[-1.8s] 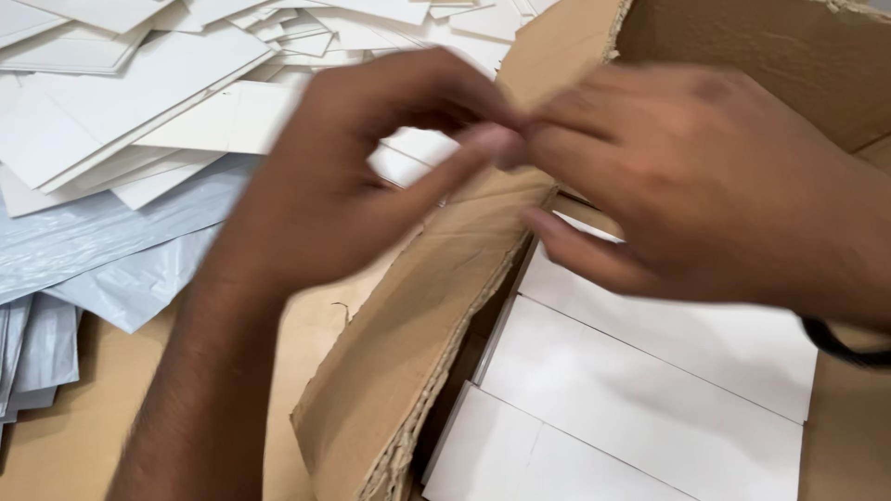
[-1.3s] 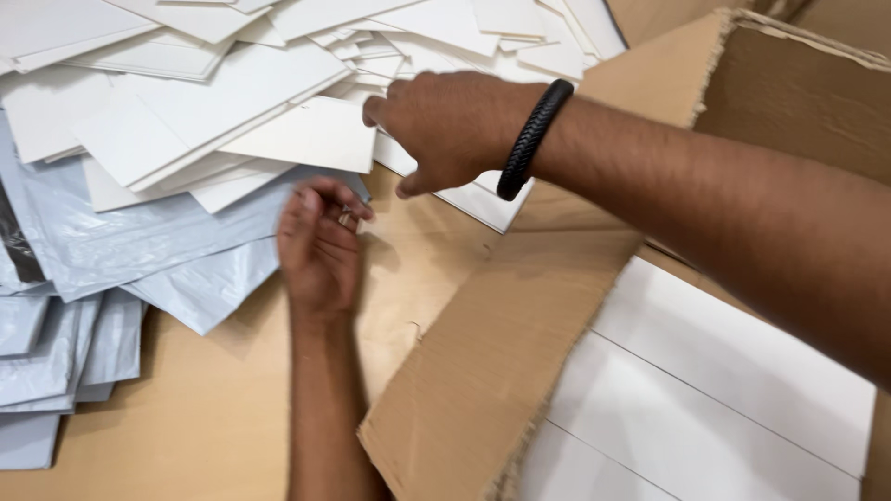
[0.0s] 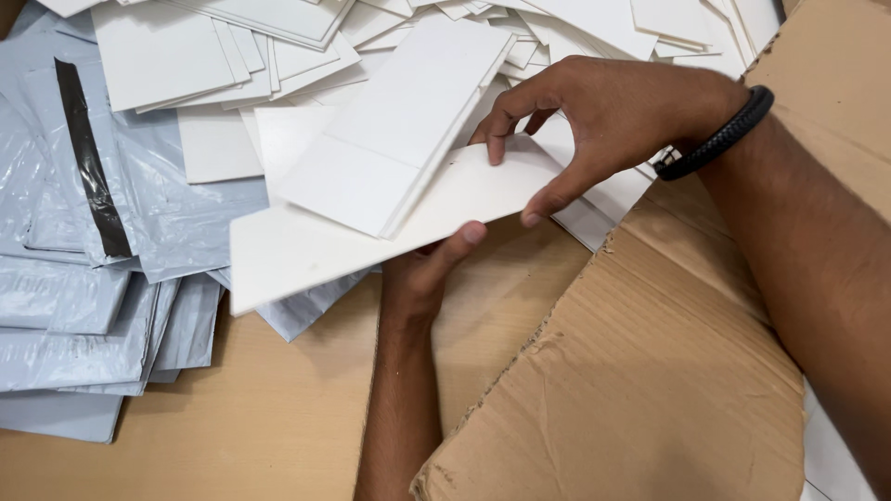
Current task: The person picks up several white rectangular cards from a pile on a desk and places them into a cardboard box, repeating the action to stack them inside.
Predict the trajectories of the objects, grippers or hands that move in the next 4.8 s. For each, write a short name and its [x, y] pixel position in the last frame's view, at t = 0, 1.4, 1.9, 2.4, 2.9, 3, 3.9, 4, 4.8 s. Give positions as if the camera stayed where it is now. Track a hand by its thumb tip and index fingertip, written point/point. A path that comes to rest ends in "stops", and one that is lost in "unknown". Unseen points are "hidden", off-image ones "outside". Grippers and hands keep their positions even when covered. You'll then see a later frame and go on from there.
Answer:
stack of white cards: [397, 209] [395, 193] [484, 160] [434, 222] [580, 213] [805, 258] outside outside [869, 448]
left hand: [480, 226]/[450, 182] [488, 230]/[407, 152] [576, 324]/[447, 120] [567, 314]/[483, 169] [517, 259]/[482, 200] [500, 241]/[467, 181] outside [867, 418]/outside [731, 467]/[840, 336]
right hand: [533, 221]/[497, 165] [492, 234]/[457, 186] [540, 322]/[467, 89] [513, 323]/[456, 173] [810, 304]/[753, 39] outside outside outside outside

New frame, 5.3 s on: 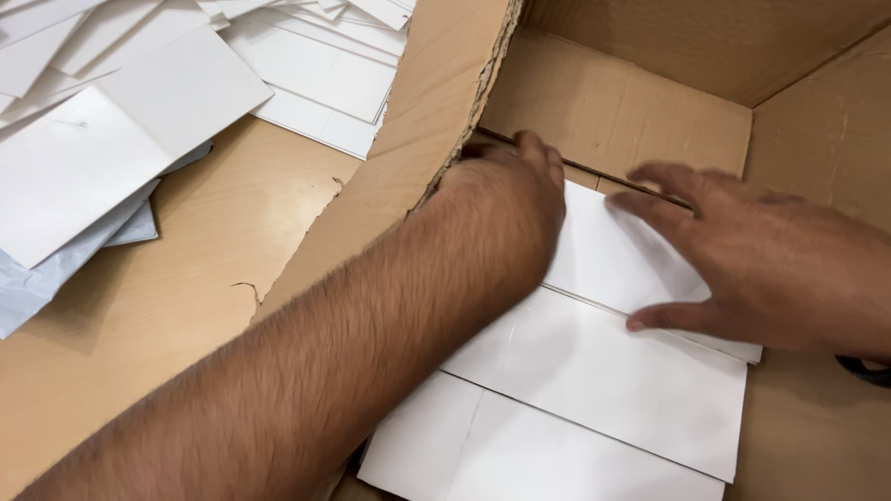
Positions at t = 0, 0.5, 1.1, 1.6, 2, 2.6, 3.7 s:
stack of white cards: [125, 139] [125, 139] [125, 139] [176, 178] [171, 147] [177, 191] [201, 175]
left hand: [445, 301]/[512, 228] [333, 11]/outside [213, 176]/[234, 188] [229, 178]/[251, 174] [232, 186]/[239, 166] [220, 202]/[119, 126] [233, 194]/[149, 124]
right hand: [628, 315]/[616, 186] [478, 148]/outside [261, 172]/[127, 90] [253, 169]/[127, 78] [265, 152]/[139, 60] [198, 103]/[186, 55] [206, 97]/[187, 64]

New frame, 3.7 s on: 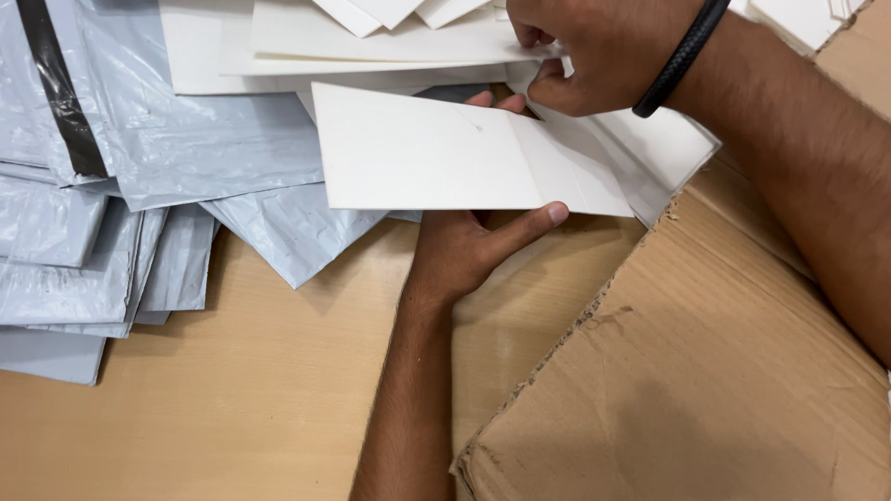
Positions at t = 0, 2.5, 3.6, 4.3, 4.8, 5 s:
stack of white cards: [466, 153] [723, 179] outside outside outside outside
left hand: [563, 216]/[485, 98] [644, 191]/[630, 123] outside outside/[859, 485] outside outside
right hand: [531, 84]/[538, 44] [815, 326]/[815, 108] outside outside outside outside

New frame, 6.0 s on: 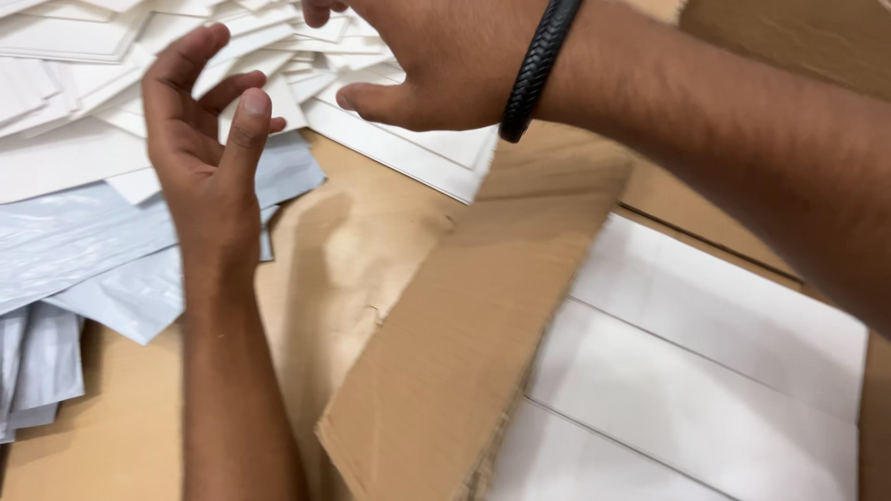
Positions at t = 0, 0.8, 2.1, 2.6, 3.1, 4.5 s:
stack of white cards: hidden outside [279, 55] [217, 153] [155, 148] [185, 156]
left hand: [264, 101]/[206, 41] [286, 124]/[278, 79] [310, 125]/[311, 111] [269, 146]/[207, 97] [220, 155]/[164, 95] [271, 141]/[178, 100]
right hand: [353, 106]/[331, 22] [377, 50]/outside [367, 125]/[319, 43] [309, 110]/[281, 76] [383, 121]/[323, 37] [277, 75]/[311, 50]

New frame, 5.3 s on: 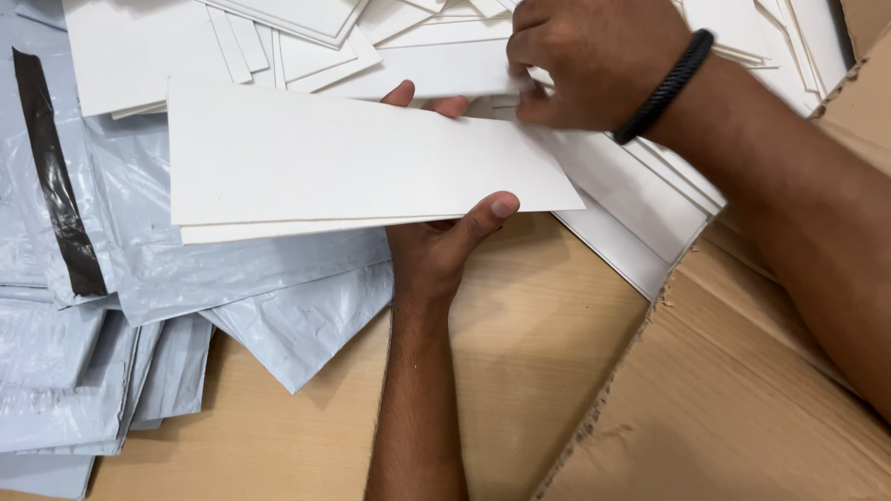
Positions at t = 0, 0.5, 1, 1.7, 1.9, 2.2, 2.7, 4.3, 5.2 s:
stack of white cards: [362, 164] [347, 145] [431, 145] [431, 197] [443, 182] [418, 193] [390, 197] [405, 188] [485, 126]
left hand: [516, 199]/[410, 99] [507, 225]/[427, 110] [552, 267]/[513, 131] [560, 212]/[515, 181] [556, 204]/[482, 132] [553, 214]/[463, 117] [535, 203]/[433, 114] [541, 223]/[513, 172] [590, 249]/[461, 118]
right hand: [532, 99]/[533, 70] [528, 124]/[504, 69] [654, 49]/[644, 28] [574, 195]/[549, 120] [614, 194]/[549, 89] [588, 205]/[523, 95] [556, 78]/[579, 43] [486, 43]/[502, 61] [531, 246]/[407, 67]

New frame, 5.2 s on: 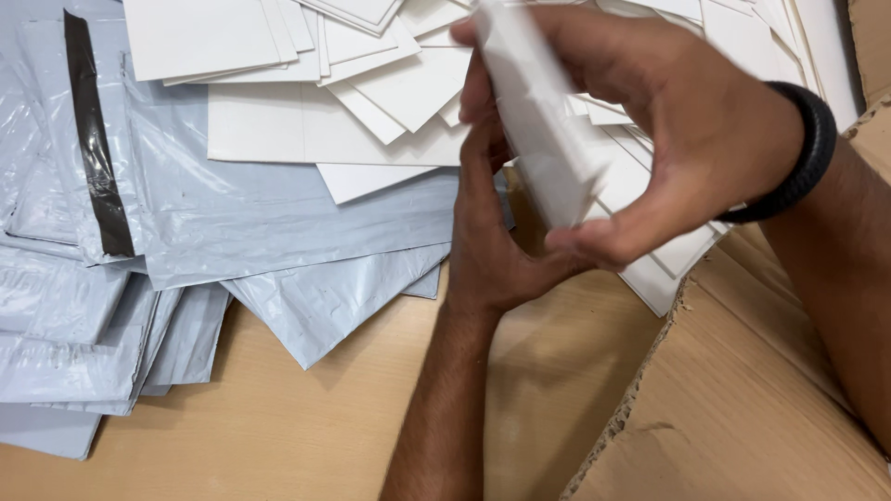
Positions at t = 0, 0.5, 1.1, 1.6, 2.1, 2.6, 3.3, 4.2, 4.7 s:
stack of white cards: [543, 118] [549, 85] [714, 183] outside outside outside outside outside hidden
left hand: [617, 251]/[502, 113] [627, 263]/[525, 99] [569, 192]/[530, 114] [816, 262]/[841, 212] outside outside outside [547, 222]/[532, 201] [557, 227]/[539, 202]
right hand: [572, 238]/[478, 54] [570, 213]/[486, 56] [816, 302]/[865, 47] outside outside outside outside [615, 139]/[626, 88] [596, 129]/[615, 84]

